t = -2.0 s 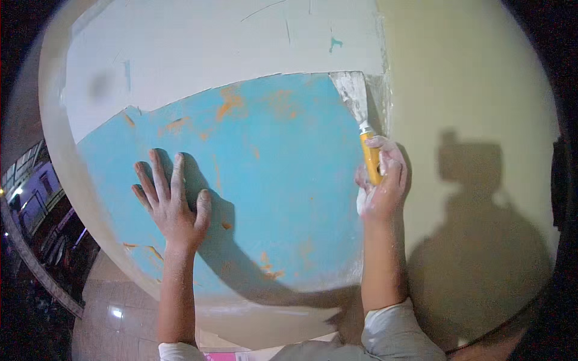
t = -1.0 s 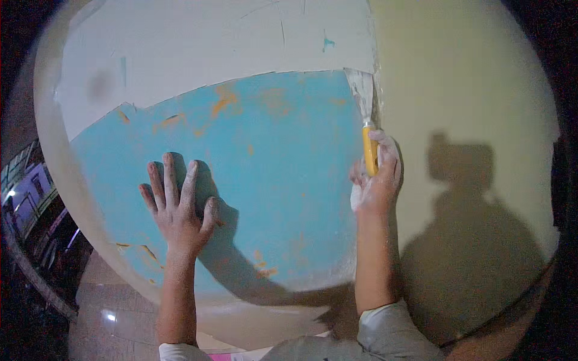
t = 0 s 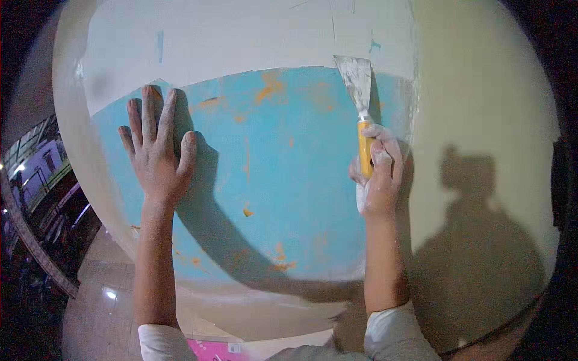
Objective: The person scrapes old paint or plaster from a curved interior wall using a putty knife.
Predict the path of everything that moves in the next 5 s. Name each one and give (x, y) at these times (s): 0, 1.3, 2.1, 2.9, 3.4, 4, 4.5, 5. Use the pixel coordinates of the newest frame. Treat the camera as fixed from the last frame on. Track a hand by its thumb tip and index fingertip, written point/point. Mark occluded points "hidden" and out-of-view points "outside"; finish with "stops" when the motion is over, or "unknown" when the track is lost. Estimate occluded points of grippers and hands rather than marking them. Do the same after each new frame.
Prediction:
putty knife with yellow handle: (363, 114) (291, 151) (311, 107) (239, 100) (184, 141) (162, 159) (167, 133) (162, 125)
left hand: (187, 132)/(173, 91) (153, 124)/(140, 88) (129, 140)/(114, 107) (135, 150)/(117, 120) (170, 179)/(146, 140) (176, 194)/(149, 146) (176, 162)/(159, 118) (175, 152)/(157, 108)
right hand: (375, 144)/(362, 135) (298, 178)/(288, 169) (342, 119)/(333, 110) (264, 104)/(260, 96) (191, 161)/(199, 159) (184, 172)/(186, 167) (251, 33)/(243, 3) (254, 36)/(256, 3)

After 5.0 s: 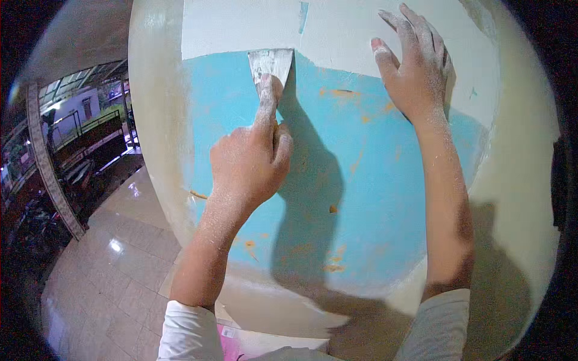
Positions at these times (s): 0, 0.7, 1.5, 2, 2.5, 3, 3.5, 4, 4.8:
putty knife with yellow handle: (269, 99) (262, 104) (243, 109) (213, 101) (213, 103) (217, 102) (225, 98) (234, 95) (259, 102)
left hand: (277, 132)/(267, 80) (267, 135)/(257, 86) (244, 134)/(236, 84) (206, 128)/(206, 84) (215, 126)/(211, 80) (219, 123)/(219, 78) (229, 125)/(220, 77) (238, 119)/(228, 73) (263, 128)/(256, 81)
right hand: (384, 48)/(392, 18) (374, 49)/(375, 17) (380, 60)/(384, 27) (353, 55)/(351, 19) (354, 59)/(357, 23) (358, 60)/(361, 24) (357, 62)/(360, 26) (361, 61)/(362, 25) (370, 72)/(374, 36)

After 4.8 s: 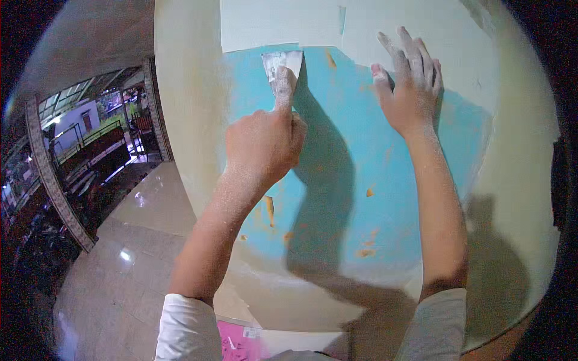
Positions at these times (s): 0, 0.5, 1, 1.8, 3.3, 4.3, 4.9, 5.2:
putty knife with yellow handle: (284, 96) (295, 90) (303, 88) (255, 135) (304, 156) (365, 147) (373, 134) (370, 127)
left hand: (289, 119)/(279, 76) (300, 115)/(292, 69) (307, 117)/(301, 68) (256, 155)/(252, 111) (307, 176)/(295, 131) (239, 146)/(233, 109) (236, 148)/(228, 108) (238, 149)/(226, 108)
right hand: (379, 66)/(382, 34) (381, 65)/(384, 33) (381, 68)/(385, 36) (385, 88)/(388, 52) (306, 229)/(317, 182) (375, 184)/(378, 161) (380, 159)/(388, 149) (382, 153)/(389, 141)

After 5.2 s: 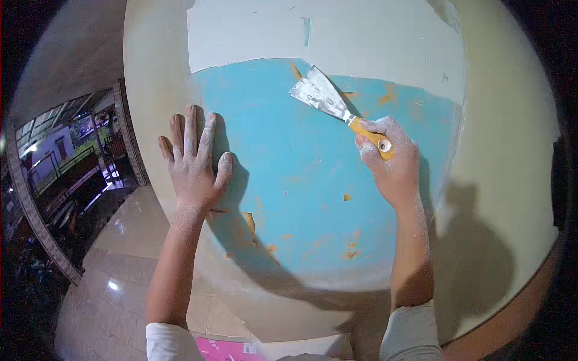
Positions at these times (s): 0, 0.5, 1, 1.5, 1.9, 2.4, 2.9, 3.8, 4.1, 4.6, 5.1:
putty knife with yellow handle: (347, 116) (337, 107) (334, 108) (336, 95) (344, 84) (345, 80) (326, 81) (312, 84) (339, 91) (351, 87) (351, 89)
left hand: (225, 153)/(211, 114) (230, 154)/(209, 115) (232, 157)/(212, 119) (194, 120)/(178, 85) (197, 123)/(180, 88) (197, 122)/(179, 88) (195, 122)/(177, 88) (197, 125)/(179, 90) (196, 127)/(177, 92) (200, 129)/(181, 93) (219, 135)/(202, 98)
right hand: (360, 138)/(365, 127) (350, 127)/(353, 114) (349, 130)/(350, 116) (354, 110)/(353, 101) (364, 97)/(363, 86) (366, 90)/(364, 81) (352, 96)/(350, 85) (338, 97)/(336, 87) (361, 105)/(357, 92) (373, 100)/(369, 89) (373, 100)/(372, 90)

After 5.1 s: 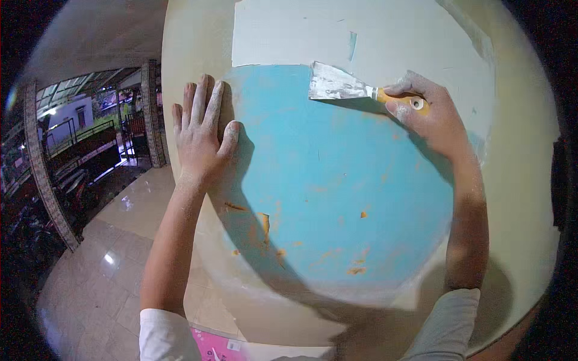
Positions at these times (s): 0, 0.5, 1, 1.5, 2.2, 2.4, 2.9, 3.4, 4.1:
putty knife with yellow handle: (371, 92) (356, 87) (354, 86) (346, 86) (347, 101) (356, 100) (330, 90) (402, 161) (375, 155)
left hand: (233, 122)/(220, 83) (236, 116)/(221, 78) (245, 104)/(237, 69) (254, 106)/(248, 68) (252, 104)/(248, 69) unknown
right hand: (393, 106)/(393, 97) (380, 100)/(377, 89) (374, 96)/(372, 86) (364, 94)/(362, 84) (372, 115)/(366, 104) (378, 113)/(372, 102) (349, 109)/(347, 93) (395, 193)/(408, 173) (367, 187)/(361, 176)

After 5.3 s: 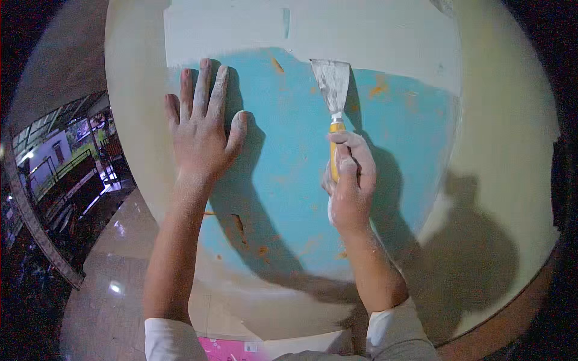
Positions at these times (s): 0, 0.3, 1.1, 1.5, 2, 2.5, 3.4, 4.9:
putty knife with yellow handle: (337, 116) (341, 122) (360, 114) (371, 120) (392, 101) (399, 57) outside (346, 5)
right hand: (338, 153)/(327, 140) (345, 161)/(331, 147) (366, 145)/(350, 134) (363, 160)/(359, 136) (384, 129)/(397, 99) (400, 79)/(394, 49) (380, 13)/(381, 6) (355, 16)/(346, 6)

